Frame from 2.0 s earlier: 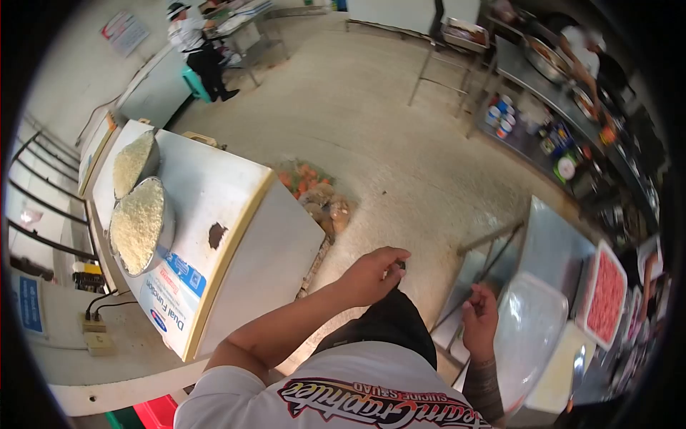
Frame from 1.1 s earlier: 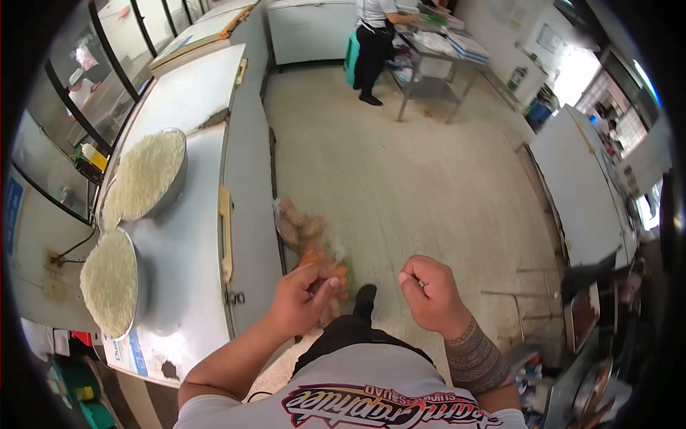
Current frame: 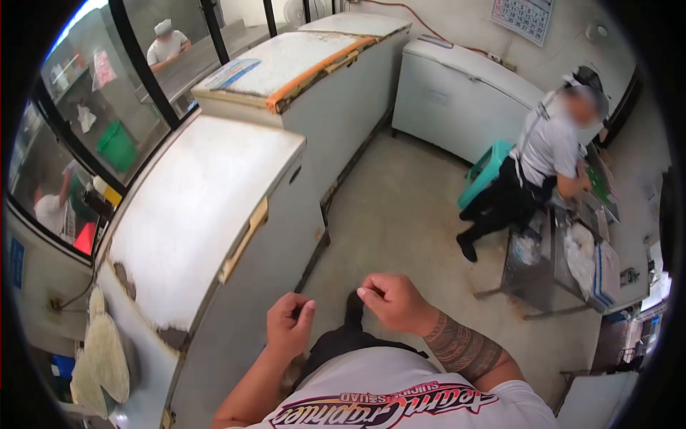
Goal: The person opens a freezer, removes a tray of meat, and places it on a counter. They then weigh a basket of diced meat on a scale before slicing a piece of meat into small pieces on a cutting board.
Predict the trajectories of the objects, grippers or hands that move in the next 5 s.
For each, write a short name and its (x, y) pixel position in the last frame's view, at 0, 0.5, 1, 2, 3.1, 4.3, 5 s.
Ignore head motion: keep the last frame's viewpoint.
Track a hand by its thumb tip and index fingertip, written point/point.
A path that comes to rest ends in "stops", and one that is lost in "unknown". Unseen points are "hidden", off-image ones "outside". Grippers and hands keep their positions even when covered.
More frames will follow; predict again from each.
white chest freezer lid with a worn edge: (356, 24) (356, 24) (356, 24) (372, 19) outside (316, 8) (324, 3)
tray of large raw meat cuts: hidden hidden hidden hidden (369, 4) (357, 14) (359, 17)
left hand: (311, 303)/(307, 307) (393, 43)/(391, 45) (391, 13)/(390, 12) (387, 8)/(385, 5) (364, 26)/(364, 27) (356, 28)/(356, 28) (357, 26)/(357, 27)
right hand: (362, 292)/(371, 298) (416, 54)/(417, 57) (400, 11)/(402, 13) (394, 7)/(393, 3) outside (353, 11)/(354, 12) (357, 8)/(357, 8)

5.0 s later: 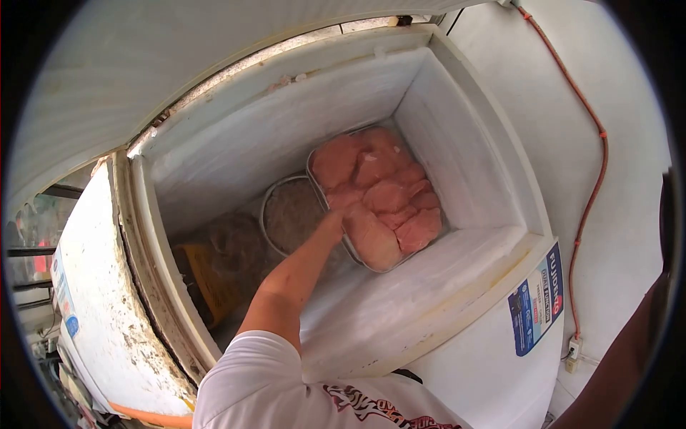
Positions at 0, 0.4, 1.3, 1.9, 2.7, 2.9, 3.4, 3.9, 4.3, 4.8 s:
white chest freezer lid with a worn edge: (129, 59) (124, 77) hidden hidden hidden outside stops
tray of large raw meat cuts: (377, 195) (372, 196) (376, 272) hidden hidden hidden hidden hidden hidden hidden
left hand: (349, 208)/(354, 205) (355, 208)/(357, 198) (343, 287)/(353, 273) outside unknown
right hand: (407, 133)/(420, 120) (396, 137)/(411, 123) (442, 302)/(477, 226) unknown

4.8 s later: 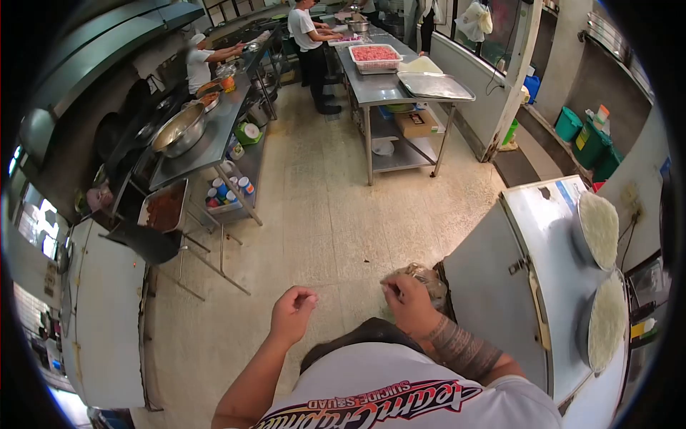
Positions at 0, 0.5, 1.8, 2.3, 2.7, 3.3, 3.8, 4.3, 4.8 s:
flat metal tray: (435, 86) (435, 86) (403, 39) (363, 96) (291, 148) (260, 270) outside hidden hidden
left hand: (312, 299)/(312, 297) (303, 87)/(303, 88) (367, 40)/(367, 41) (355, 56)/(356, 57) (320, 99)/(322, 100) (273, 230)/(273, 243) outside unknown
right hand: (386, 291)/(385, 284) (344, 75)/(345, 76) (397, 47)/(398, 48) (359, 95)/(360, 99) (277, 150)/(275, 155) (226, 279)/(228, 276) outside unknown

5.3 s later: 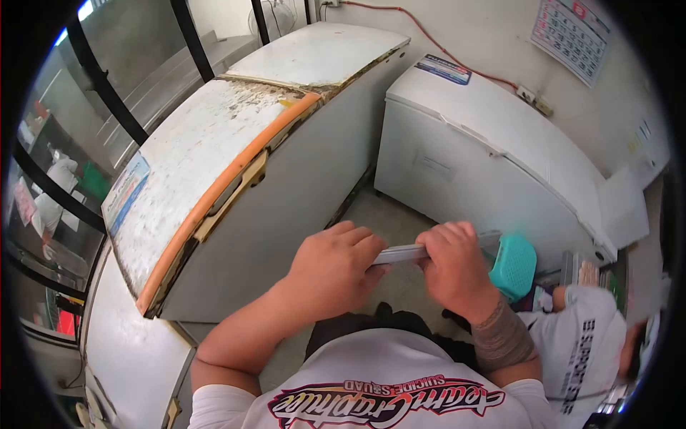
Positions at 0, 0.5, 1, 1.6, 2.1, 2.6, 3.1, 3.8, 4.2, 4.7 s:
white chest freezer lid with a worn edge: (322, 56) (322, 56) (369, 10) outside outside (280, 0) (268, 12) (232, 41) stops
flat metal tray: (400, 254) (431, 80) (450, 43) (379, 4) (296, 11) (283, 26) (272, 40) (278, 39) stops
left hand: (379, 272)/(380, 249) (361, 36)/(358, 28) (371, 30)/(375, 22) outside outside unknown
right hand: (425, 256)/(423, 247) (436, 16)/(435, 9) (453, 2)/outside outside outside unknown

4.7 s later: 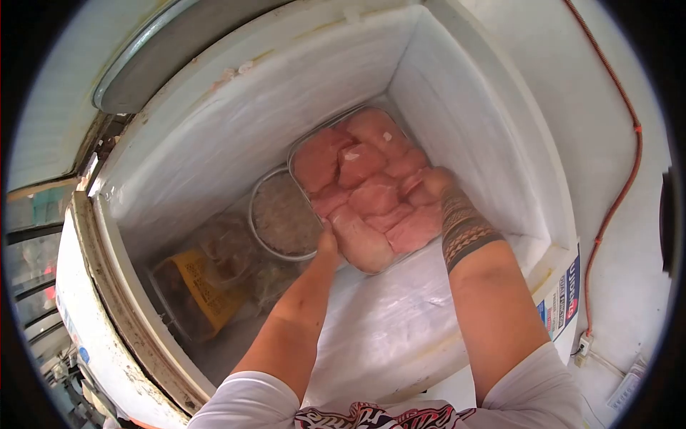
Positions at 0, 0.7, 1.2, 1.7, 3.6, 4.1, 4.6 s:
tray of large raw meat cuts: (371, 192) (370, 201) (348, 293) (190, 420) (130, 415) stops
left hand: (322, 217)/(338, 223) (286, 227)/(305, 234) outside unknown
right hand: (416, 174)/(426, 176) (412, 164)/(421, 182) outside unknown

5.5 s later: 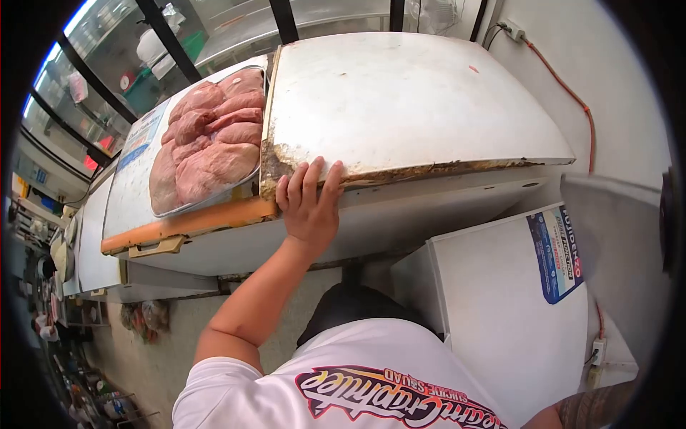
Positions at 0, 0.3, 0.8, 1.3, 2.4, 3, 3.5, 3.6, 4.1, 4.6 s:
white chest freezer lid with a worn edge: (413, 102) (390, 117) (390, 117) (390, 117) (390, 117) (390, 117) hidden hidden hidden hidden
tray of large raw meat cuts: (209, 134) (209, 134) (209, 134) (209, 134) (193, 156) (118, 272) (95, 330) (93, 326) (84, 355) (76, 365)
flat metal tray: (616, 257) (581, 157) (393, 100) (282, 91) (493, 151) (493, 151) hidden hidden hidden hidden
left hand: (337, 187)/(338, 166) (283, 201)/(263, 173) (183, 192)/(179, 161) (130, 148)/(128, 140) (116, 178)/(128, 180) (92, 322)/(96, 312) (79, 370)/(83, 367) (76, 359)/(81, 358) (75, 376)/(79, 374) (70, 381)/(73, 380)

